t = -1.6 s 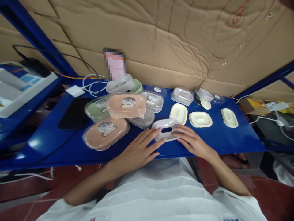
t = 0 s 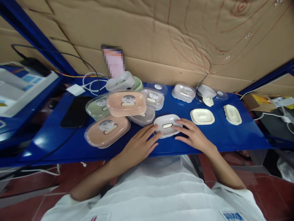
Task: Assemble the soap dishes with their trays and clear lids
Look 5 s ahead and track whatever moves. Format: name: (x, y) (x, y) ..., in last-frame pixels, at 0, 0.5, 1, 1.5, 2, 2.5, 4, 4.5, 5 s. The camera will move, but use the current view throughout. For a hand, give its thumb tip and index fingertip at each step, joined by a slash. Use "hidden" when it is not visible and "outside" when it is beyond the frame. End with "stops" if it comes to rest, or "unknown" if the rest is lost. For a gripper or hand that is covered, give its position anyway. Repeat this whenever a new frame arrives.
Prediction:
gray slotted soap dish: (168, 125) (165, 131) (165, 131) (165, 131) (164, 133) (165, 135) (174, 99) stops
cream soap dish tray: (168, 126) (165, 131) (165, 131) (165, 131) (163, 133) hidden hidden hidden hidden
clear lid with sticker: (158, 88) (158, 88) (165, 90) (174, 89) (165, 130) (166, 133) (175, 97) stops
gray slotted soap dish: (120, 82) (120, 82) (120, 82) (120, 82) (120, 82) (120, 82) (118, 82) (167, 101) (164, 133)
left hand: (156, 142)/(162, 133) (157, 144)/(158, 139) (156, 143)/(155, 141) (158, 146)/(155, 138) (156, 143)/(159, 131) (156, 145)/(156, 138) (157, 147)/(159, 139) (156, 149)/(162, 139) (155, 143)/(161, 139)
right hand: (177, 136)/(172, 127) (171, 96)/(164, 88) (169, 98)/(168, 91) (177, 103)/(176, 92) (172, 147)/(166, 130) (171, 151)/(163, 138) (134, 85)/(124, 79) (175, 115)/(173, 107) (197, 125)/(199, 115)

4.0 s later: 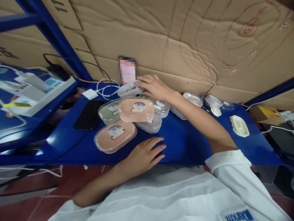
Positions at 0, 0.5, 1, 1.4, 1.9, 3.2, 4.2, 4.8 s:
gray slotted soap dish: (130, 89) (176, 110) (172, 141) (173, 139) (176, 131) (172, 139) (171, 140) (173, 140)
cream soap dish tray: (208, 127) (208, 127) (208, 127) (181, 128) (176, 141) (171, 139) hidden hidden
clear lid with sticker: (227, 106) (227, 106) (227, 106) (227, 106) (227, 106) (230, 107) (171, 136) (174, 138)
left hand: (163, 155)/(166, 147) (163, 157)/(170, 147) (162, 150)/(167, 147) (164, 152)/(167, 147) (164, 152)/(171, 142) (164, 152)/(169, 145) (164, 152)/(164, 140) (163, 151)/(167, 141)
right hand: (144, 92)/(136, 87) (183, 124)/(181, 115) (204, 134)/(205, 125) (184, 152)/(190, 134) (184, 144)/(179, 135) (223, 110)/(229, 105) (176, 151)/(173, 141) (179, 151)/(176, 142)

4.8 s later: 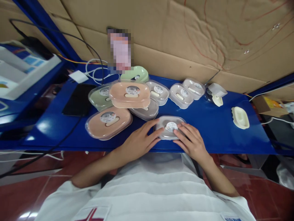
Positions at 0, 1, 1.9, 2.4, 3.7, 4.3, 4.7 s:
gray slotted soap dish: (181, 96) (172, 84) (178, 87) stops
clear lid with sticker: (182, 94) (172, 82) (179, 85) stops
gray slotted soap dish: (170, 129) (184, 108) stops
clear lid with sticker: (171, 126) (186, 105) stops
green slotted soap dish: (135, 75) (135, 75) (170, 109) (167, 125) (168, 130) stops
clear lid with sticker: hidden hidden (138, 76) (138, 76) (177, 73) (210, 119) (204, 109)
left hand: (159, 139)/(163, 129) (160, 143)/(163, 136) (160, 142)/(166, 132) (157, 142)/(163, 140) (156, 140)/(164, 136) (160, 142)/(163, 141) (160, 143)/(164, 141)
right hand: (176, 140)/(173, 131) (166, 84)/(158, 78) (186, 124)/(180, 122) (159, 79)/(152, 82) (186, 81)/(181, 73) (203, 134)/(204, 126) (221, 119)/(228, 111)

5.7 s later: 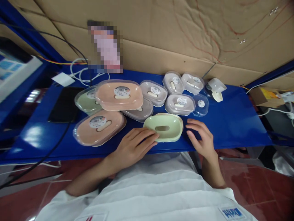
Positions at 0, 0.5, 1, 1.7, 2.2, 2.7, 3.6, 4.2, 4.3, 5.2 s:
green slotted soap dish: (163, 128) (164, 126) (163, 127) (164, 128) (163, 128) (166, 129) (150, 75) stops
cream soap dish tray: (165, 115) (164, 126) (163, 127) (163, 128) hidden hidden hidden hidden hidden hidden
clear lid with sticker: (201, 104) (201, 104) (201, 104) (206, 116) (165, 126) (167, 127) (150, 70) stops
gray slotted soap dish: (217, 85) (217, 85) (217, 85) (217, 85) (217, 85) (217, 85) (215, 83) (238, 91) (238, 91) (214, 123)
cream soap dish tray: (217, 96) (217, 96) (217, 96) (217, 96) (217, 96) (217, 96) (207, 112) (200, 123) (190, 133) (165, 136)
left hand: (154, 142)/(159, 137) (154, 139)/(160, 134) (152, 139)/(160, 134) (154, 141)/(159, 134) (153, 139)/(157, 126) (154, 139)/(158, 127) (155, 142)/(158, 135) (156, 145)/(163, 137) stops
right hand: (186, 132)/(183, 124) (173, 141)/(170, 127) (171, 141)/(167, 128) (203, 121)/(211, 113) (167, 141)/(162, 129) (173, 141)/(169, 132) (208, 81)/(207, 78) (199, 137)/(196, 134) (192, 149)/(188, 146) (211, 130)/(212, 124)

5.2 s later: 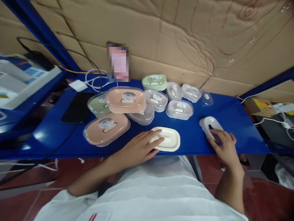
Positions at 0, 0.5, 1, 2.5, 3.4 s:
gray slotted soap dish: (211, 128) (167, 131) (165, 134) stops
cream soap dish tray: (166, 139) (161, 145) (164, 135) hidden hidden
clear lid with sticker: (206, 98) (206, 98) (206, 98) (165, 132) (166, 131)
pink lidded soap dish: (126, 100) (126, 100) (126, 100) (126, 100) (144, 94)
left hand: (157, 149)/(163, 140) (156, 144)/(158, 136) (156, 145)/(159, 141) (156, 144)/(160, 129) (149, 98)/(151, 87)
right hand: (209, 136)/(209, 129) (169, 146)/(164, 136) (186, 133)/(178, 126) (173, 148)/(166, 140) (188, 107)/(181, 101)

